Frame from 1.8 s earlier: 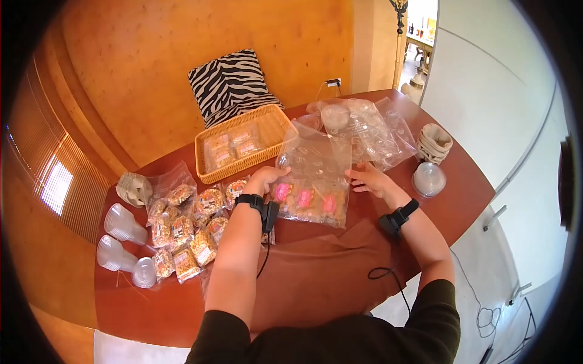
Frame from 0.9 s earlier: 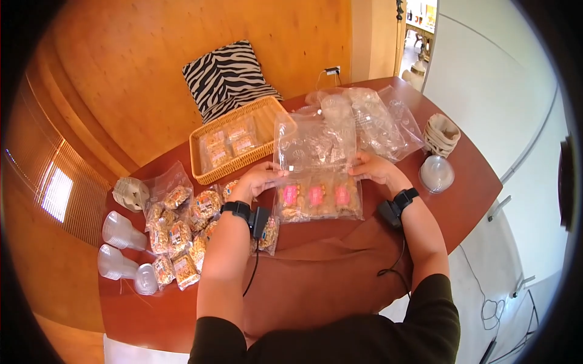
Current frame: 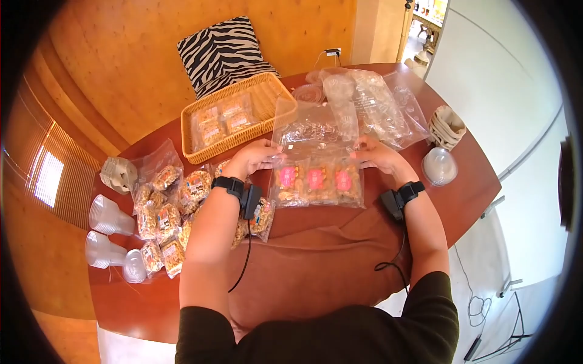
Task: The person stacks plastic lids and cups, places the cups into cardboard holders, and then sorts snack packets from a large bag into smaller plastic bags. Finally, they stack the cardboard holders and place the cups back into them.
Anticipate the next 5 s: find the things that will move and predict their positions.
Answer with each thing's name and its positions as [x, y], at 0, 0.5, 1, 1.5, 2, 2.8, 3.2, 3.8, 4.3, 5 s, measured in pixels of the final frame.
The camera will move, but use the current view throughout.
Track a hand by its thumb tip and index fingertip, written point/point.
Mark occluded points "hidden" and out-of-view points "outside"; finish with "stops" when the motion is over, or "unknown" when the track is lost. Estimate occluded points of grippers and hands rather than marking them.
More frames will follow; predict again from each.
clear bag of pink-labelled snacks: [317, 164] [317, 159] [316, 155] [317, 160] [317, 166] [318, 154] [319, 160] [287, 133] [252, 92] [245, 103]
left hand: [281, 147]/[278, 147] [281, 131]/[274, 120] [277, 110]/[267, 100] [279, 127]/[278, 120] [280, 132]/[280, 135] [281, 136]/[278, 125] [285, 167]/[282, 149] [252, 110]/[266, 118] [233, 76]/[247, 76] [248, 122]/[236, 112]
right hand: [352, 153]/[354, 146] [349, 138]/[346, 129] [348, 129]/[342, 115] [352, 131]/[347, 116] [353, 145]/[345, 136] [357, 134]/[354, 117] [361, 151]/[355, 141] [334, 130]/[325, 121] [271, 98]/[273, 90] [256, 119]/[256, 104]

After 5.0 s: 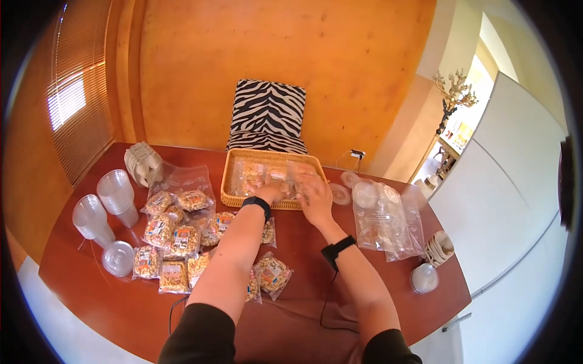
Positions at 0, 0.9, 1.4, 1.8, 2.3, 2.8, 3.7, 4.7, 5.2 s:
clear plastic bag with white print: [382, 217] [382, 217] [388, 218] [338, 215] [310, 232] [332, 204] [316, 233] [327, 225] [331, 226]
left hand: [288, 194]/[280, 179] [291, 209]/[282, 191] [310, 274]/[306, 238] [306, 255]/[310, 220] [271, 234]/[277, 234] [260, 211]/[257, 197] [286, 222]/[280, 211] [245, 260]/[245, 234] [255, 256]/[253, 231]
right hand: [300, 195]/[306, 184] [348, 235]/[349, 214] [378, 226]/[378, 227] [344, 236]/[340, 222] [374, 229]/[370, 218] [379, 221]/[381, 220] [333, 253]/[329, 244] [315, 269]/[317, 253] [279, 289]/[285, 264]

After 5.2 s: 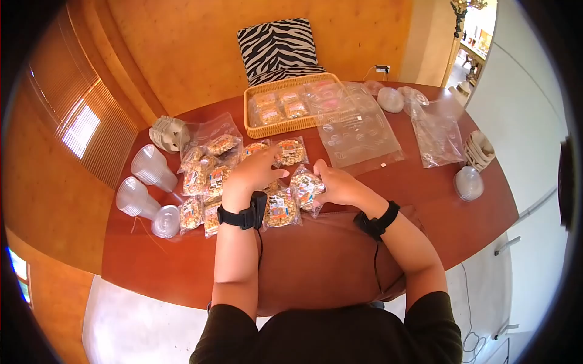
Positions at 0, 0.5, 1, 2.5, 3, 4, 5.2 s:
clear plastic bag with white print: [355, 129] [358, 137] [354, 123] [362, 170] [359, 170] [373, 176] [361, 171]
round snack packet: [307, 188] [387, 118] [385, 156] [323, 183] [335, 187] stops
round snack packet: [254, 152] [254, 152] [254, 152] [254, 152] [254, 152] [310, 137] [414, 168]
left hand: [285, 174]/[279, 152] [351, 167]/[346, 151] [354, 146]/[349, 144] [314, 200]/[324, 166] [307, 182]/[305, 152] [310, 159]/[306, 114] [319, 190]/[329, 168]
right hand: [316, 204]/[318, 177] [400, 123]/[404, 112] [394, 147]/[392, 140] [357, 191]/[336, 174] [392, 174]/[385, 172] [374, 167]/[368, 140] [427, 161]/[424, 162]

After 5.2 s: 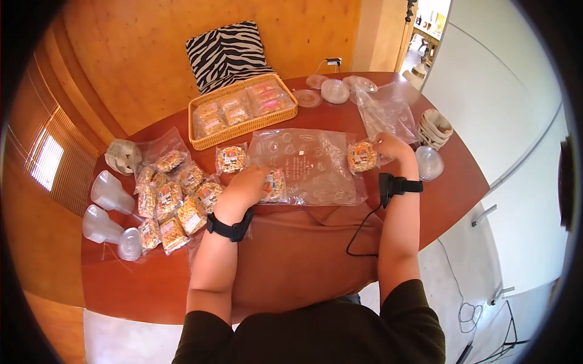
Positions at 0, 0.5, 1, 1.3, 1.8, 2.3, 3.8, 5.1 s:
clear plastic bag with white print: [305, 167] [305, 164] [298, 159] [291, 161] [294, 166] [302, 166] [313, 176] hidden
round snack packet: [362, 157] [334, 155] [299, 148] [281, 152] [269, 159] stops
round snack packet: [231, 158] [231, 158] [231, 158] [231, 158] [231, 158] [231, 158] [305, 154] [356, 174]
left hand: [264, 193]/[271, 170] [267, 203]/[278, 174] [268, 197]/[280, 162] [267, 198]/[280, 157] [276, 206]/[281, 166] [272, 202]/[284, 166] [304, 165]/[297, 114] unknown
right hand: [375, 148]/[373, 149] [347, 144]/[346, 145] [311, 144]/[310, 143] [298, 154]/[294, 154] [303, 158]/[294, 141] [349, 133]/[352, 123] [307, 162]/[300, 124] [351, 158]/[349, 163]

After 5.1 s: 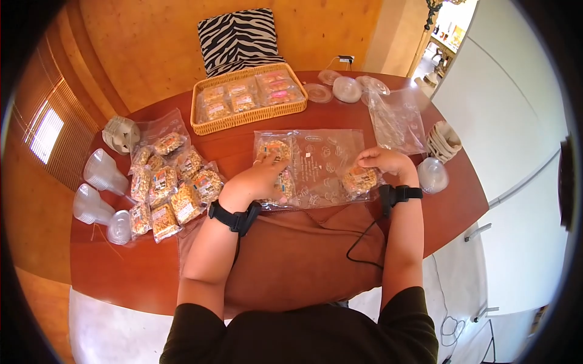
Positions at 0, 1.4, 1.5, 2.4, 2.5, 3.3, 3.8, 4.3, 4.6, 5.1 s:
round snack packet: [361, 178] [312, 150] stops
round snack packet: [140, 185] [140, 185] [140, 185] [274, 142] [315, 156] [375, 171] [374, 154] [369, 168] [377, 173] [388, 161]
right hand: [357, 161]/[355, 165] [361, 140]/[357, 122] [347, 154]/[340, 133] [324, 143]/[309, 139] [331, 134]/[305, 140] [375, 162]/[375, 159] [376, 152]/[380, 143] [376, 162]/[377, 164] [386, 165]/[386, 167] [401, 155]/[403, 157]

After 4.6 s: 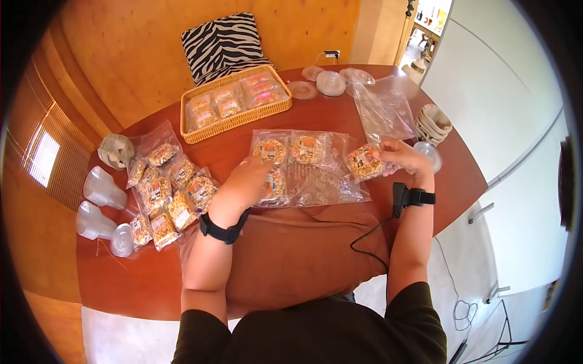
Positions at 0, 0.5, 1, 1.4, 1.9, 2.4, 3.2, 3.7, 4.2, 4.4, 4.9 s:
clear plastic bag with white print: [307, 168] [307, 163] [305, 164] [302, 164] [298, 160] [297, 162] [301, 168] stops
round snack packet: [365, 162] [377, 149] [363, 159] [328, 170] [308, 184] [299, 187] stops
round snack packet: [156, 192] [156, 192] [156, 192] [156, 192] [156, 192] [156, 192] [154, 184] [332, 151] [383, 138] [380, 141] [352, 154]
left hand: [265, 191]/[273, 163] [353, 183]/[357, 182] [350, 171]/[353, 166] [360, 190]/[371, 174] [286, 202]/[286, 170] [284, 203]/[287, 174] [176, 185]/[156, 158] [328, 182]/[341, 127] [309, 186]/[320, 163] [353, 179]/[363, 173] [353, 167]/[355, 161]
right hand: [374, 153]/[375, 155] [389, 142]/[392, 144] [365, 150]/[368, 153] [352, 160]/[355, 160] [330, 181]/[332, 180] [329, 196]/[319, 190] [355, 155]/[351, 147] [332, 168]/[323, 144] [387, 136]/[394, 130] [386, 140]/[391, 132] [351, 155]/[344, 153]

